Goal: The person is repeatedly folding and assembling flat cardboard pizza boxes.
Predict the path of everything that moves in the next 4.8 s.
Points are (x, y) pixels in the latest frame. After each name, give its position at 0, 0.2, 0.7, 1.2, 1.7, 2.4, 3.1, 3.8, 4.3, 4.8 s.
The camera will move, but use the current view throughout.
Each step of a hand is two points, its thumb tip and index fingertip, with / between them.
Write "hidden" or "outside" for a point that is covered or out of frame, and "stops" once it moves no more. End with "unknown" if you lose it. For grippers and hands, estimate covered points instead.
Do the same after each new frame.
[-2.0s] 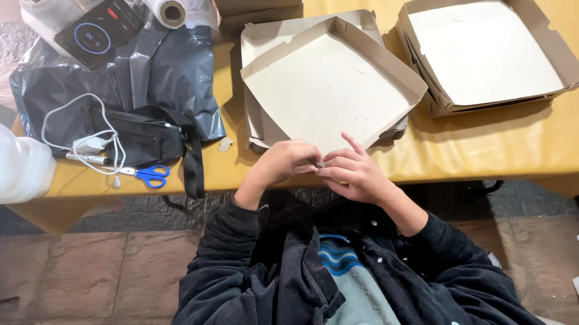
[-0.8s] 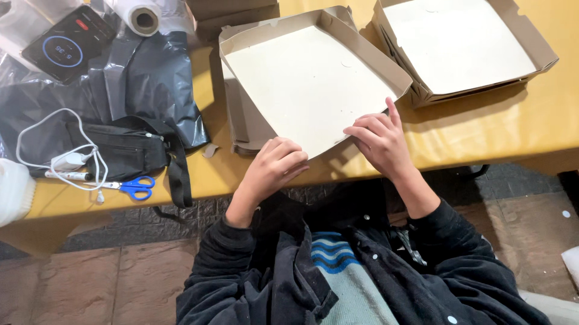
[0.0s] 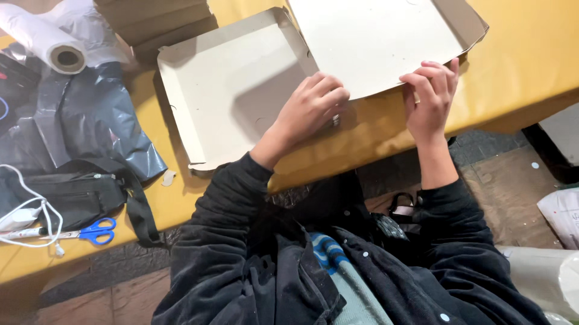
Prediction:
cardboard pizza box tray: (380, 27) (402, 10) (405, 12) (405, 25) stops
left hand: (346, 101)/(342, 100) (369, 82)/(365, 80) (386, 82)/(382, 69) (356, 78)/(356, 69) (317, 135)/(314, 121) (299, 141)/(309, 121) (313, 130)/(312, 116) (315, 133)/(311, 117) (313, 134)/(310, 125) (306, 122)/(306, 120)
right hand: (408, 74)/(403, 79) (431, 55)/(425, 59) (443, 55)/(437, 49) (421, 66)/(421, 51) (345, 114)/(340, 103) (339, 109)/(335, 101) (340, 107)/(332, 104) (337, 102)/(334, 101) (331, 114)/(326, 103) (332, 108)/(326, 102)

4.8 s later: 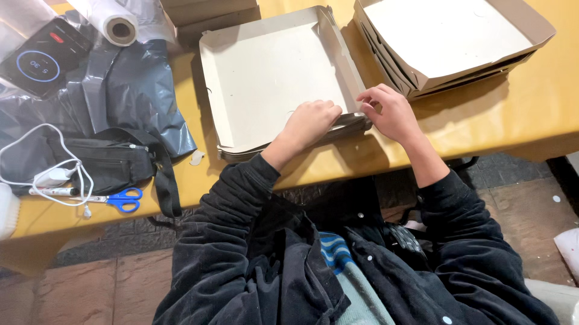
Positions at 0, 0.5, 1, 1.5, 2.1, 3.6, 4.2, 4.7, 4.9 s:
cardboard pizza box tray: (280, 79) (283, 73) (279, 74) (280, 75) (280, 74) (287, 105) (272, 83) (273, 78) (273, 77)
left hand: (335, 117)/(334, 115) (332, 112)/(338, 103) (335, 110)/(340, 106) (311, 123)/(316, 118) (231, 141)/(234, 136) (284, 191)/(283, 189) (306, 155)/(308, 146) (305, 149)/(308, 139) (302, 153)/(308, 142)
right hand: (364, 106)/(359, 99) (372, 103)/(367, 93) (356, 101)/(362, 86) (361, 103)/(361, 96) (360, 100)/(360, 96) (385, 103)/(381, 94) (339, 124)/(333, 105) (311, 159)/(307, 153) (310, 155)/(306, 149)

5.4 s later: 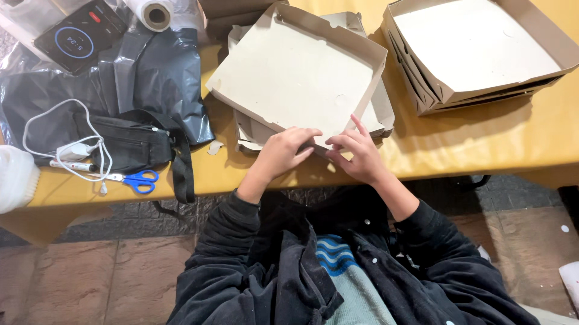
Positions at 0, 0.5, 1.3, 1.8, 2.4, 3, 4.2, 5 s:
cardboard pizza box tray: (299, 75) (314, 90) (319, 90) (318, 90) (320, 87) (322, 83) (321, 90) (329, 88)
left hand: (312, 151)/(320, 134) (268, 141)/(269, 136) (296, 166)/(300, 164) (287, 163)/(289, 159) (287, 147)/(304, 148) (285, 142)/(303, 135) (263, 156)/(266, 158) (298, 163)/(309, 142)
right hand: (324, 153)/(325, 142) (363, 152)/(362, 149) (329, 153)/(324, 146) (294, 178)/(294, 175) (292, 169)/(291, 164) (292, 160)/(286, 152) (377, 142)/(367, 135) (306, 171)/(303, 167)

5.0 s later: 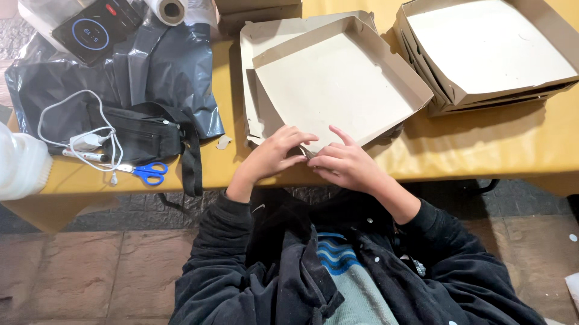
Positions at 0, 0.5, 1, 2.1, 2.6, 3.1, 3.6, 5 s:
cardboard pizza box tray: (339, 86) (338, 84) (331, 83) (445, 44) (497, 18) (496, 30) (498, 26) (494, 36)
left hand: (306, 160)/(318, 139) (316, 173)/(320, 136) (310, 158)/(308, 151) (393, 122)/(392, 115) (461, 83)/(461, 74) (469, 81)/(466, 78) (469, 84)/(473, 79) (344, 139)/(344, 126)
right hand: (313, 169)/(310, 164) (309, 156)/(309, 152) (359, 136)/(354, 123) (540, 77)/(538, 75) outside outside outside/(578, 61) (416, 114)/(412, 107)

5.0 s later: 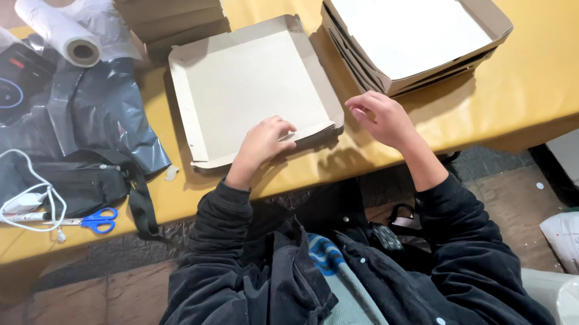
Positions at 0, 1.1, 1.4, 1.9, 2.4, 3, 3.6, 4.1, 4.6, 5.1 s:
cardboard pizza box tray: (253, 92) (251, 85) (249, 84) (248, 86) (251, 89) (240, 101) (248, 84) stops
left hand: (296, 146)/(294, 133) (281, 124)/(279, 122) (281, 126)/(279, 124) (280, 134)/(277, 132) (211, 162)/(210, 161) (231, 179)/(231, 179) (272, 162)/(274, 137) (271, 163)/(276, 138) (274, 167)/(274, 131) (262, 161)/(264, 135)
right hand: (355, 111)/(350, 105) (341, 96)/(340, 98) (333, 100)/(340, 91) (327, 107)/(334, 97) (322, 126)/(321, 116) (334, 108)/(329, 103) (300, 126)/(292, 114) (274, 167)/(269, 163) (267, 158)/(262, 151) (266, 166)/(267, 149)

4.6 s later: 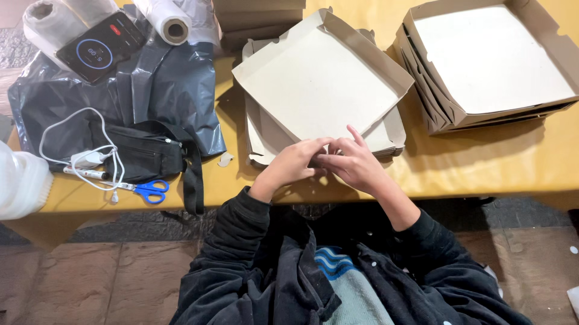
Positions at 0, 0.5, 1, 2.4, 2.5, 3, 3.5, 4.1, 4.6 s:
cardboard pizza box tray: (323, 84) (324, 88) (327, 98) (333, 99) (332, 99) (332, 99) (333, 99) (335, 95) (334, 100)
left hand: (324, 174)/(334, 140) (315, 166)/(324, 141) (261, 142)/(266, 139) (304, 185)/(306, 181) (304, 184)/(306, 182) (302, 175)/(310, 178) (307, 167)/(319, 165) (307, 158)/(325, 152) (274, 148)/(298, 144)
right hand: (322, 164)/(318, 157) (319, 172)/(325, 156) (367, 169)/(363, 164) (312, 183)/(309, 182) (313, 184)/(309, 185) (315, 187)/(310, 188) (314, 184)/(309, 180) (313, 171)/(306, 165) (316, 180)/(316, 168)

